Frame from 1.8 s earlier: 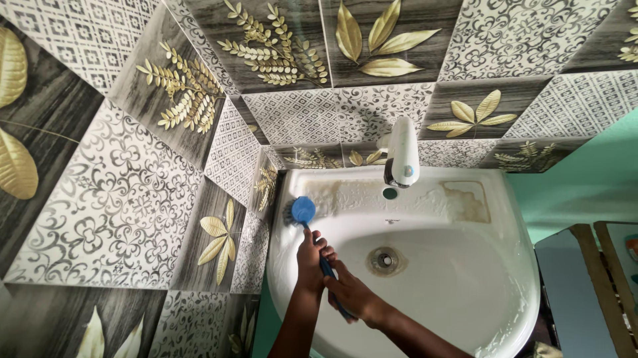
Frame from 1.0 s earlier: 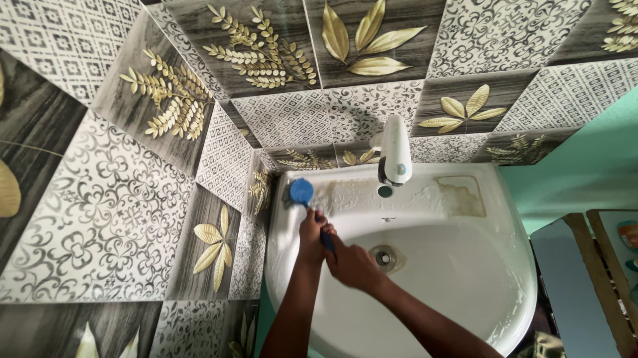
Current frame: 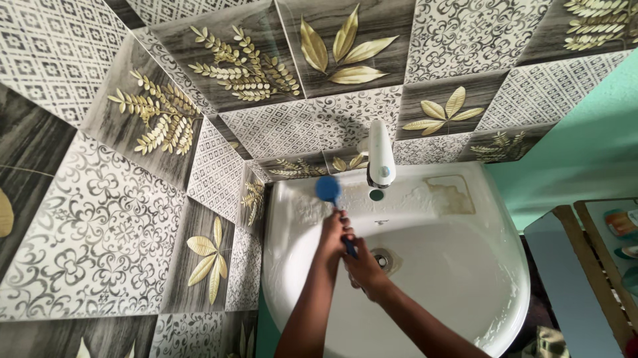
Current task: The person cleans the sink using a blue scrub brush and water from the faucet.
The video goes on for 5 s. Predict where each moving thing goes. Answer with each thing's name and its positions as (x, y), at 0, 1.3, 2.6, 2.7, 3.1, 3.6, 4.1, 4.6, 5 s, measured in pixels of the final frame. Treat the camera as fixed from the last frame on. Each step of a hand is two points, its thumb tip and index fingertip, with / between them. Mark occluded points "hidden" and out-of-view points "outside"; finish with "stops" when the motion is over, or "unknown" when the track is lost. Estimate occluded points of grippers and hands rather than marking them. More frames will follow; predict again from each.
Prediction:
blue scrub brush: (329, 193) (314, 205) (374, 222) (391, 223) (359, 229) (395, 227) (377, 230) (371, 231) (418, 232)
left hand: (337, 209)/(344, 215) (325, 222)/(332, 227) (380, 239)/(385, 249) (396, 243)/(400, 252) (367, 249)/(372, 254) (400, 246)/(404, 253) (382, 248)/(387, 256) (375, 249)/(379, 258) (415, 249)/(411, 257)
right hand: (346, 257)/(347, 245) (336, 266)/(336, 253) (378, 292)/(381, 277) (389, 294)/(393, 281) (372, 299)/(371, 292) (394, 296)/(394, 287) (379, 299)/(379, 287) (371, 300)/(372, 289) (399, 300)/(402, 290)

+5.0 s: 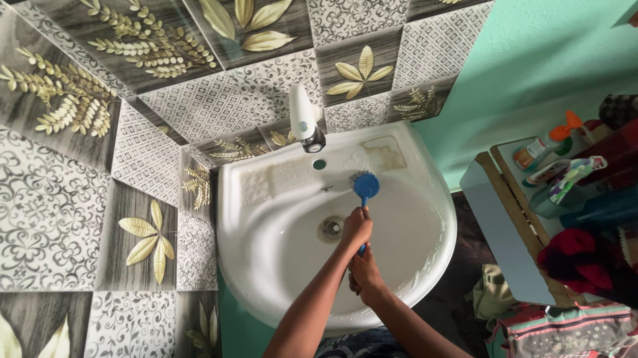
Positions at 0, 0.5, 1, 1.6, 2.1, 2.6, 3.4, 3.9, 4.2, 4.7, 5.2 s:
blue scrub brush: (366, 190) (276, 214) (342, 197) (281, 215) (282, 224) (351, 212) (332, 218) (340, 227) (343, 227) (346, 228) (334, 221)
left hand: (366, 207)/(365, 215) (290, 229)/(298, 234) (347, 214)/(350, 222) (294, 230)/(302, 233) (300, 236)/(306, 239) (354, 224)/(359, 232) (343, 239)/(343, 241) (329, 249)/(321, 233) (299, 240)/(301, 237) (309, 244)/(312, 253) (287, 226)/(299, 243)
right hand: (354, 252)/(357, 244) (298, 275)/(297, 265) (340, 259)/(346, 250) (306, 272)/(304, 264) (312, 273)/(313, 273) (343, 259)/(347, 261) (342, 257)/(343, 260) (331, 234)/(318, 244) (315, 250)/(324, 233) (314, 247)/(318, 237) (308, 232)/(309, 228)

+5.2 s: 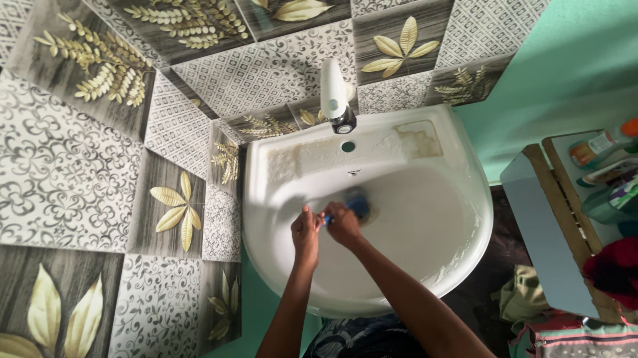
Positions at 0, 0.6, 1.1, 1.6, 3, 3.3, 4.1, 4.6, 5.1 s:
blue scrub brush: (355, 207) (350, 206) (368, 202) (359, 207) (376, 213) (357, 214) (357, 210) (379, 210) (356, 219)
left hand: (307, 208)/(318, 226) (322, 210)/(331, 226) (332, 196)/(337, 215) (327, 189)/(331, 209) (311, 206)/(319, 225) (313, 204)/(320, 224) (319, 200)/(329, 218) (306, 198)/(317, 218) (301, 203)/(311, 224)
right hand: (327, 217)/(328, 213) (322, 216)/(324, 211) (336, 206)/(343, 204) (331, 216)/(335, 214) (346, 223)/(342, 221) (327, 224)/(325, 219) (329, 222)/(327, 217) (346, 214)/(345, 214) (322, 229)/(320, 225)

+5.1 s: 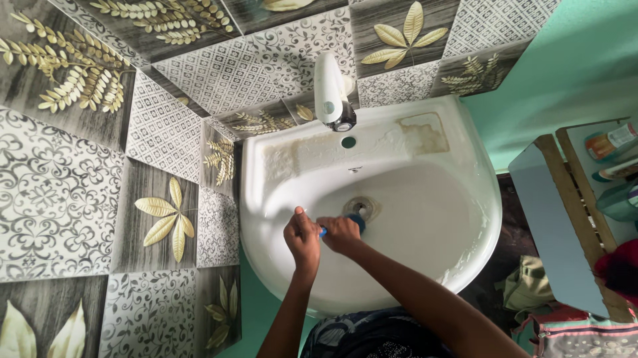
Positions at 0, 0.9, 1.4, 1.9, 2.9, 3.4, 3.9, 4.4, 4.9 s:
blue scrub brush: (356, 224) (353, 218) (295, 215) (330, 264) (362, 263) (381, 262) (336, 265) (397, 213) (375, 228)
left hand: (298, 210)/(309, 232) (332, 208)/(336, 223) (349, 215)/(343, 225) (315, 198)/(316, 219) (298, 197)/(305, 220) (322, 197)/(325, 221) (329, 196)/(328, 215) (343, 211)/(347, 229) (327, 201)/(330, 221)
right hand: (322, 234)/(319, 229) (332, 228)/(335, 228) (299, 219)/(290, 225) (305, 250)/(309, 250) (327, 250)/(330, 256) (347, 248)/(351, 254) (317, 246)/(315, 244) (367, 224)/(363, 221) (339, 229)/(338, 224)

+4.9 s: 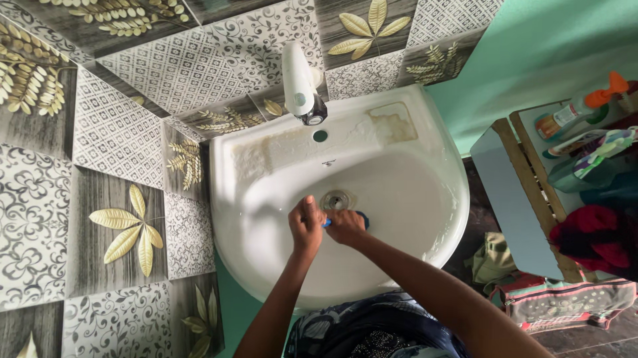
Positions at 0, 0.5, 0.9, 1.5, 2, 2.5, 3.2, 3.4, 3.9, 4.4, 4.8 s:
blue scrub brush: (361, 221) (359, 227) (365, 193) (368, 230) (367, 194) (368, 210) (371, 207) (359, 179) (373, 209) (361, 173) (365, 182)
left hand: (310, 198)/(315, 217) (301, 184)/(303, 206) (326, 199)/(327, 217) (322, 176)/(322, 197) (311, 188)/(313, 208) (295, 187)/(301, 208) (301, 183)/(306, 204) (307, 182)/(312, 202) (314, 162)/(314, 185) (303, 166)/(306, 188) (320, 171)/(320, 192)
right hand: (324, 225)/(323, 220) (320, 222)/(320, 214) (334, 206)/(336, 197) (328, 220)/(334, 212) (335, 197)/(337, 196) (332, 214)/(328, 208) (337, 212)/(335, 210) (329, 192)/(327, 191) (337, 205)/(333, 199) (332, 180)/(330, 178) (333, 190)/(334, 186)

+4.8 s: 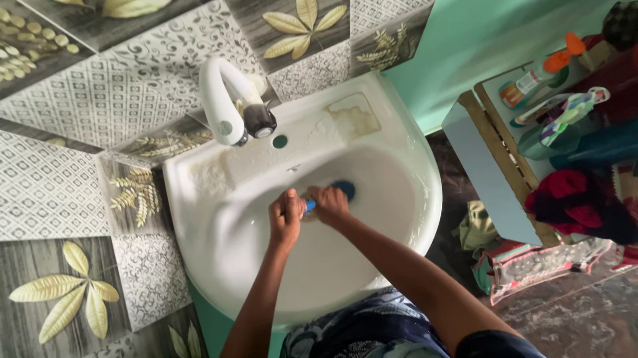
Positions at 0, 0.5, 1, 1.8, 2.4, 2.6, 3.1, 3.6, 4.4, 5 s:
blue scrub brush: (343, 191) (339, 237) (350, 194) (343, 197) (341, 223) (342, 224) (337, 199) (331, 197) (332, 192) (339, 213)
left hand: (290, 193)/(294, 213) (265, 198)/(273, 222) (285, 217)/(293, 236) (281, 208)/(288, 230) (266, 204)/(273, 227) (264, 204)/(272, 228) (297, 210)/(307, 230) (277, 186)/(291, 205) (266, 185)/(281, 199) (255, 184)/(270, 200)
right hand: (313, 201)/(313, 196) (306, 227)/(307, 226) (325, 205)/(323, 199) (314, 211)/(318, 205) (345, 230)/(334, 206) (353, 239)/(341, 211) (350, 203)/(341, 188) (346, 211)/(339, 192) (345, 196)/(340, 182) (347, 217)/(346, 200)

